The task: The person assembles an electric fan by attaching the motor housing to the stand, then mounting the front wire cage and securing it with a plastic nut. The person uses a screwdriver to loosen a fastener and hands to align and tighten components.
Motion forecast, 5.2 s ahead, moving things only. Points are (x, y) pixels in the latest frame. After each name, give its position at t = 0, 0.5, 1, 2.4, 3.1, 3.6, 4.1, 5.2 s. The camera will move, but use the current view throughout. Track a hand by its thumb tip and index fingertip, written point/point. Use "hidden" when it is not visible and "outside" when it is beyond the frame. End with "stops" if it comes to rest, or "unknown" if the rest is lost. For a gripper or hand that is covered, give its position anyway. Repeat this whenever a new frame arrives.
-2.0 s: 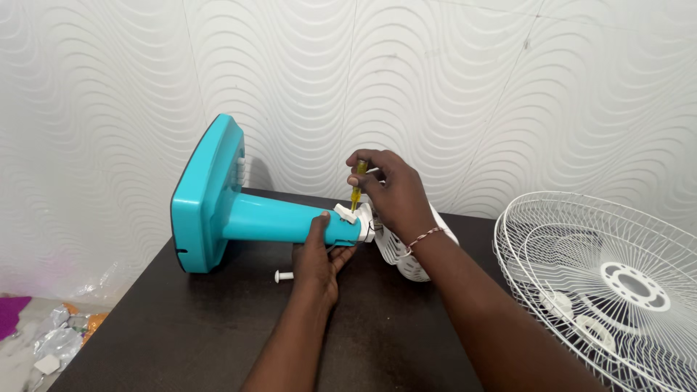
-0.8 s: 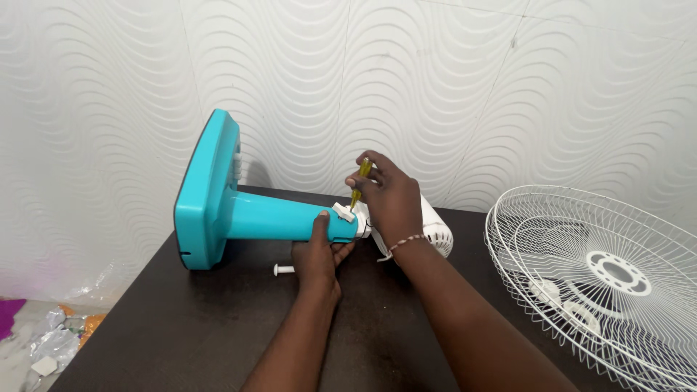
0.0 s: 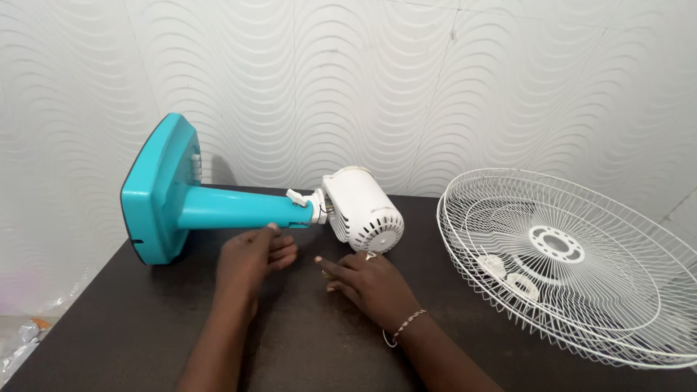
yellow screwdriver: (329, 275) (339, 281) (382, 272) stops
small white plastic pin knob: (250, 258) (258, 260) (316, 244) (407, 215) (402, 218) (403, 213) (402, 214) (407, 212)
left hand: (272, 227)/(281, 234) (255, 269)/(257, 258) (321, 253)/(311, 221) (350, 219)/(337, 223) (308, 201)/(311, 207) (309, 207)/(314, 209) (316, 210)/(320, 211) (363, 236)/(335, 225)
right hand: (330, 289)/(317, 261) (334, 286)/(327, 270) (336, 275)/(346, 235) (423, 213)/(404, 218) (415, 215)/(398, 221) (413, 215)/(398, 221) (412, 214)/(394, 223) (418, 213)/(400, 216)

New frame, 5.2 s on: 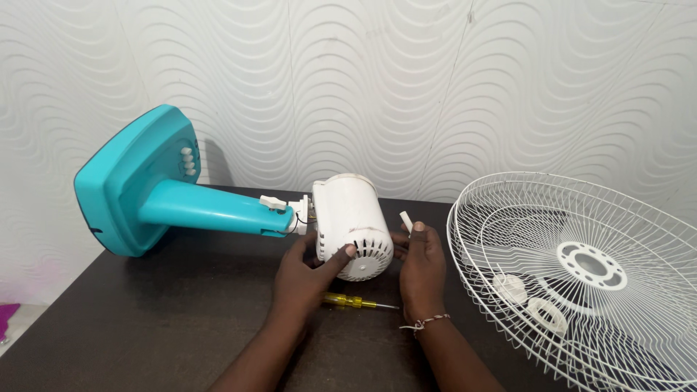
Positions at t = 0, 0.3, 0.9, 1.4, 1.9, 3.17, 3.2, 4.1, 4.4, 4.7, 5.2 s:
small white plastic pin knob: (407, 222) (402, 223) (412, 221) (405, 221) (394, 234) stops
left hand: (353, 248)/(325, 233) (365, 263)/(336, 227) (372, 253)/(333, 223) (373, 254)/(342, 221) (369, 254)/(339, 223) (365, 241)/(341, 222) (365, 241)/(341, 222) (363, 238)/(339, 223) (364, 240)/(342, 224) (363, 241)/(343, 225) (367, 255)/(324, 226)
right hand: (420, 223)/(400, 226) (413, 223)/(396, 228) (424, 224)/(406, 227) (416, 222)/(400, 223) (403, 225)/(402, 225) (394, 229)/(392, 224) stops

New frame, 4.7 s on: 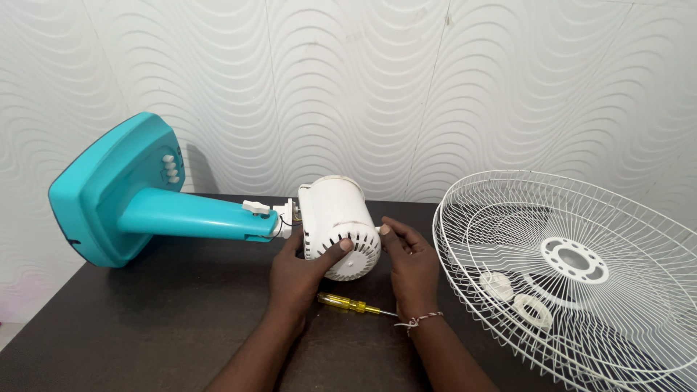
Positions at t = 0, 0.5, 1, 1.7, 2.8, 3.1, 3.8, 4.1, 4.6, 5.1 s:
left hand: (349, 245)/(329, 229) (353, 258)/(310, 230) (372, 267)/(363, 211) (366, 264)/(361, 217) (366, 266)/(360, 219) (366, 266)/(360, 217) (369, 263)/(360, 214) (296, 244)/(292, 213) (225, 206)/(231, 213) (241, 207)/(244, 205)
right hand: (381, 230)/(383, 220) (383, 232)/(382, 229) (384, 234)/(383, 224) (380, 228)/(380, 237) (384, 224)/(378, 245) (384, 238)/(389, 226) (381, 237)/(382, 229) (379, 238)/(380, 228) (380, 237)/(381, 227) (373, 243)/(376, 229)

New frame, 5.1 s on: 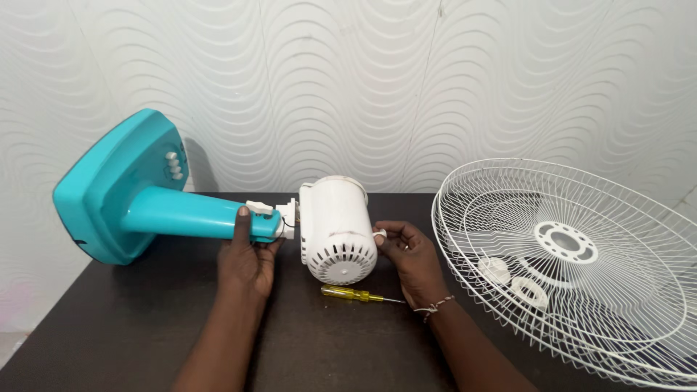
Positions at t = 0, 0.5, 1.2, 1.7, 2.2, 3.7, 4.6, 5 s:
left hand: (243, 209)/(244, 206) (252, 205)/(245, 202) (249, 206)/(244, 204) (259, 205)/(251, 206) (263, 207)/(255, 206) (243, 208)/(255, 215) (293, 235)/(294, 218) (297, 238)/(295, 230)
right hand: (375, 238)/(376, 224) (369, 238)/(371, 223) (377, 238)/(375, 225) (353, 264)/(374, 216) (348, 272)/(375, 210) (355, 274)/(378, 214) stops

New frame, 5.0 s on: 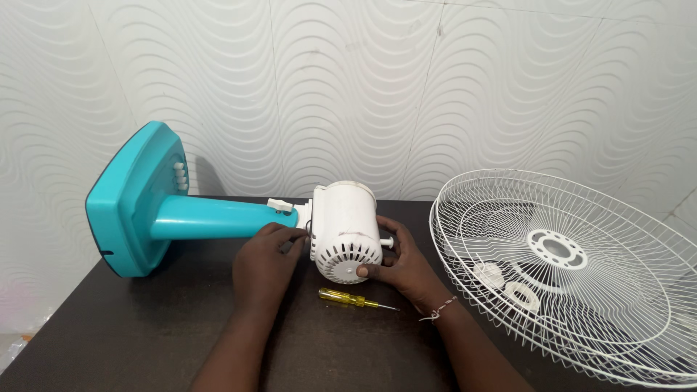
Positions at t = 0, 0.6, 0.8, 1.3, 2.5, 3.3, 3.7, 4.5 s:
left hand: (303, 241)/(301, 233) (306, 240)/(304, 231) (303, 233)/(299, 224) (309, 239)/(306, 228) (305, 238)/(293, 244) (308, 240)/(299, 242) (309, 239)/(294, 246) (312, 231)/(299, 227)
right hand: (357, 274)/(378, 221) (359, 274)/(375, 222) (359, 274)/(376, 222) (358, 275)/(376, 222) (359, 274)/(377, 221) (359, 272)/(378, 220) (358, 273)/(377, 221) (394, 235)/(385, 227)

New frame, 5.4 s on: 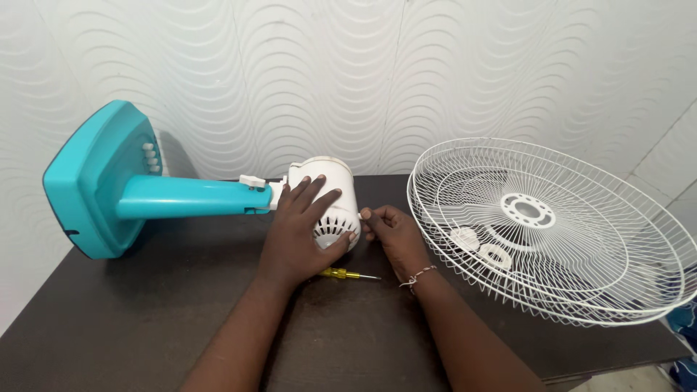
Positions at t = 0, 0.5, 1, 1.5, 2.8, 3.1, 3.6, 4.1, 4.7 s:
right hand: (363, 212)/(365, 223) (370, 213)/(372, 206) (363, 208)/(366, 223) (365, 216)/(366, 211) (378, 198)/(375, 217) (363, 212)/(363, 213) (369, 193)/(365, 230) (359, 207)/(364, 217) (362, 208)/(365, 205)

